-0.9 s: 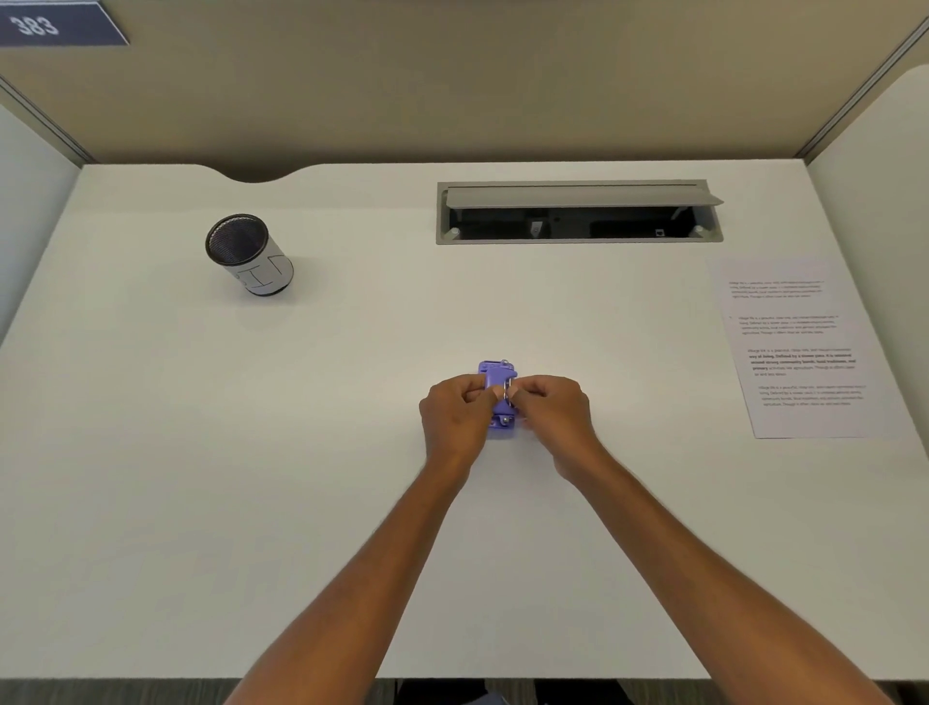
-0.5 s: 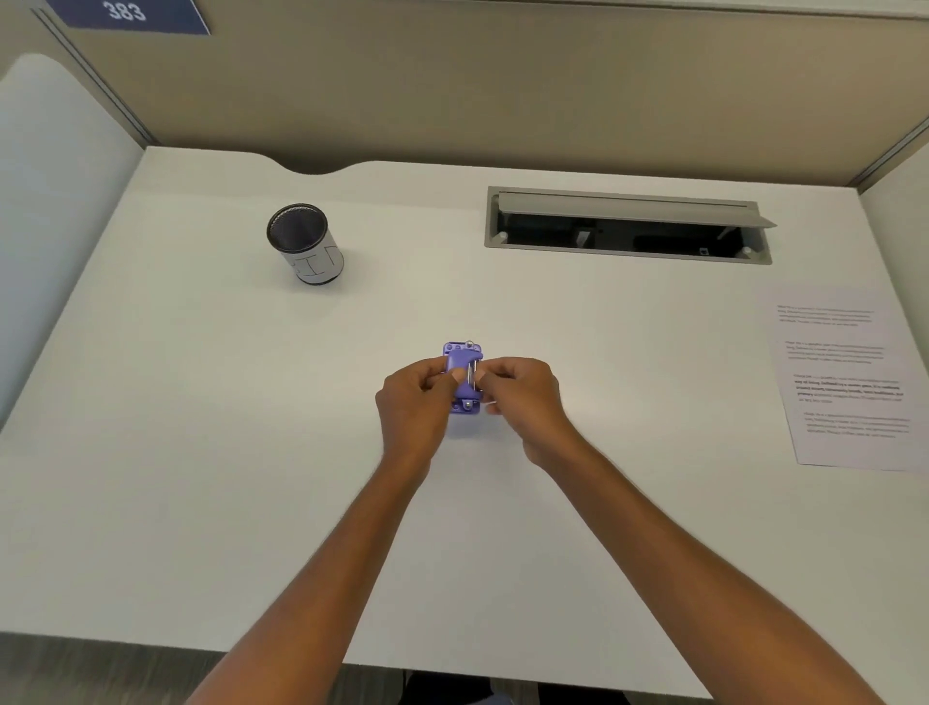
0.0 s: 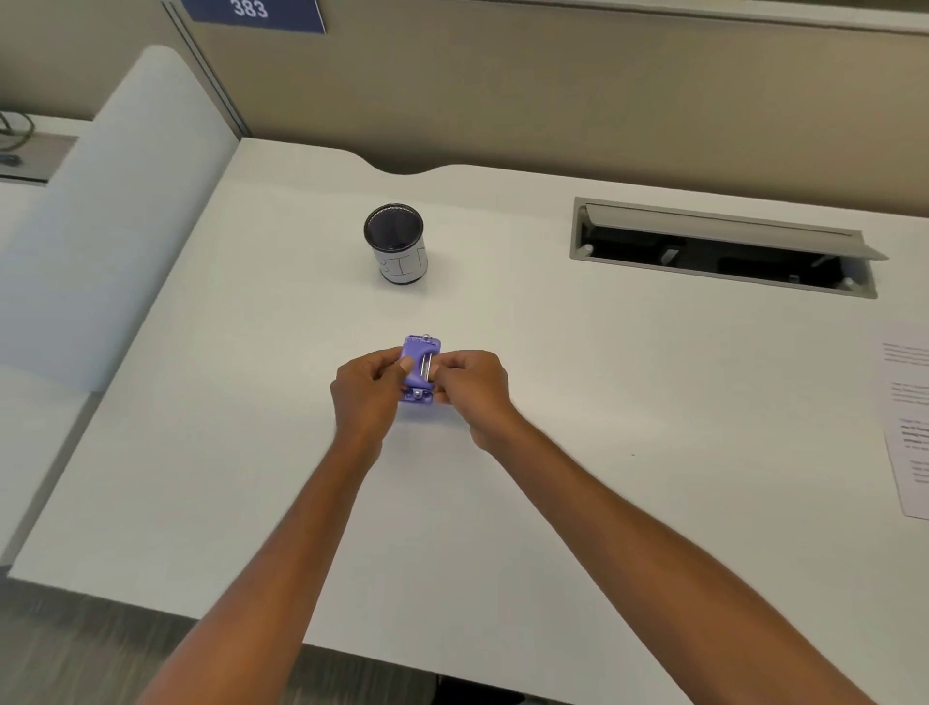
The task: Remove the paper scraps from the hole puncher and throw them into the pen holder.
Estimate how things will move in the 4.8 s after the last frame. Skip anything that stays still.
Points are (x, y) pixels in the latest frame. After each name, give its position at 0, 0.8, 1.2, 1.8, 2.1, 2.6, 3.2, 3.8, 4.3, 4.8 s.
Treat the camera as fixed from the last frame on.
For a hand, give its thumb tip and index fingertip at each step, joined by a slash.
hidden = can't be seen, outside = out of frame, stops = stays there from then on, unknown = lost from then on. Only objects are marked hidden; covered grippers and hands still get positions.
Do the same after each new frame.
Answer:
purple hole puncher: (420, 369) (389, 370) stops
left hand: (404, 359)/(415, 354) (372, 356)/(362, 350) (479, 353)/(477, 340) (629, 434)/(631, 428) (634, 444)/(620, 450) (635, 440)/(622, 448) (610, 431)/(610, 437) (580, 415)/(580, 421) (520, 344)/(522, 351) (419, 251)/(423, 267)
right hand: (448, 377)/(437, 384) (418, 379)/(406, 379) (521, 371)/(512, 370) (670, 394)/(661, 398) (671, 395)/(659, 401) (668, 394)/(652, 403) (653, 394)/(657, 403) (639, 398)/(642, 400) (563, 344)/(561, 348) (455, 256)/(455, 264)

